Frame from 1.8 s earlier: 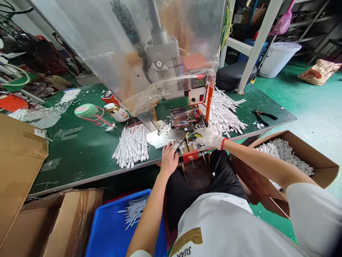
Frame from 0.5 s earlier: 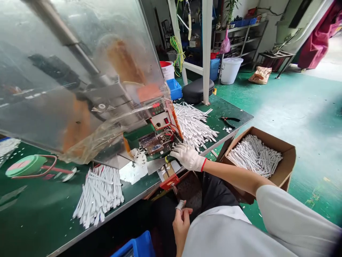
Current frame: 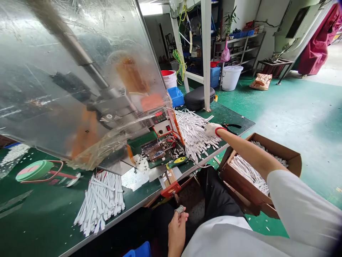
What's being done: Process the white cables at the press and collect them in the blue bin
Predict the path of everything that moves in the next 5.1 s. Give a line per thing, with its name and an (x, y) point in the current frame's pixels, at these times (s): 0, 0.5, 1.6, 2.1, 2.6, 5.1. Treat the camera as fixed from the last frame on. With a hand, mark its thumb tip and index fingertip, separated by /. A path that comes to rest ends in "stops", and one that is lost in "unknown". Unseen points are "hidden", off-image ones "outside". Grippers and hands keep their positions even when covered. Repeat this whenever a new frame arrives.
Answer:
pair of white cables: hidden hidden (181, 171) (168, 174) (166, 172) hidden
left hand: (185, 212)/(185, 209) (188, 213)/(190, 210) (193, 192)/(196, 200) (180, 191)/(186, 191) (174, 186)/(184, 191) unknown

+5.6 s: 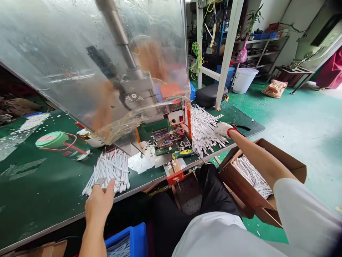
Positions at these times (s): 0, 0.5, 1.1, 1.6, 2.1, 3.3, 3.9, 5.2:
pair of white cables: hidden hidden (201, 175) (195, 172) (193, 168) (173, 161) (173, 159) (175, 163)
left hand: (113, 179)/(108, 188) (172, 201)/(175, 200) (199, 187)/(199, 198) (195, 194)/(200, 197) (197, 193)/(200, 195) (181, 174)/(188, 182) (182, 172)/(190, 179) (179, 170)/(191, 178)

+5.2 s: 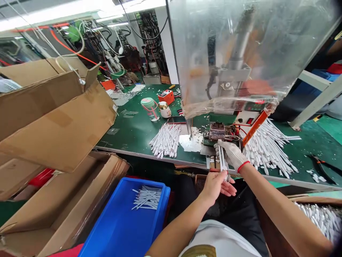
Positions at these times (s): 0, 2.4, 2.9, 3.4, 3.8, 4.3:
pair of white cables: hidden (297, 135) (262, 161) (244, 166) (224, 158) (222, 157)
left hand: (227, 169)/(234, 183) (241, 202)/(239, 206) (252, 182)/(249, 187) (246, 189)/(244, 197) (232, 179)/(231, 183) (229, 173)/(231, 182)
right hand: (217, 141)/(216, 145) (297, 137)/(294, 143) (254, 168)/(249, 169) (239, 173)/(237, 177) (220, 154)/(221, 159) (219, 151)/(220, 156)

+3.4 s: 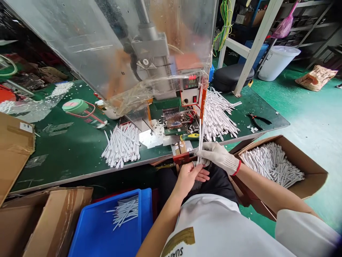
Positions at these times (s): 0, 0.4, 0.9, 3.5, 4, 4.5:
pair of white cables: (200, 143) (182, 143) (181, 142) (108, 139) hidden hidden
left hand: (204, 163)/(205, 169) (190, 160)/(194, 162) (188, 155)/(194, 161) (120, 150)/(113, 159) unknown
right hand: (196, 152)/(197, 155) (178, 140)/(181, 144) (178, 137)/(181, 142) (229, 123)/(231, 118) (236, 123)/(237, 125) (237, 125)/(237, 127)

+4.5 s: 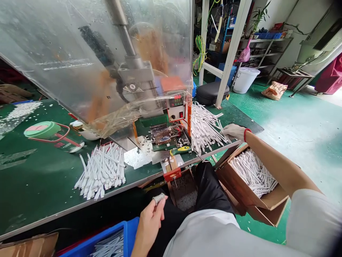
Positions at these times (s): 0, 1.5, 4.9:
pair of white cables: (222, 131) (175, 158) (80, 165)
left hand: (166, 198)/(168, 199) (183, 176)/(187, 177) (100, 180)/(92, 191)
right hand: (222, 134)/(222, 136) (171, 159)/(176, 163) (217, 128)/(218, 130)

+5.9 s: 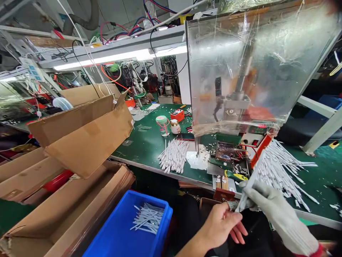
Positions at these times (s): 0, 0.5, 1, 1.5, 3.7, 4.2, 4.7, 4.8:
pair of white cables: (250, 184) (238, 187) (227, 177) (227, 175) hidden (172, 149) hidden hidden
pair of white cables: hidden hidden hidden hidden hidden hidden (309, 171) (318, 173)
left hand: (239, 212)/(242, 216) (239, 214)/(236, 228) (233, 199)/(235, 206) (232, 193)/(234, 210) unknown
right hand: (243, 189)/(240, 191) (232, 198)/(232, 204) (225, 172)/(226, 178) (222, 171)/(225, 175) (267, 158)/(265, 165) (293, 186)/(293, 181) (311, 187)/(316, 193) (309, 182)/(310, 187)

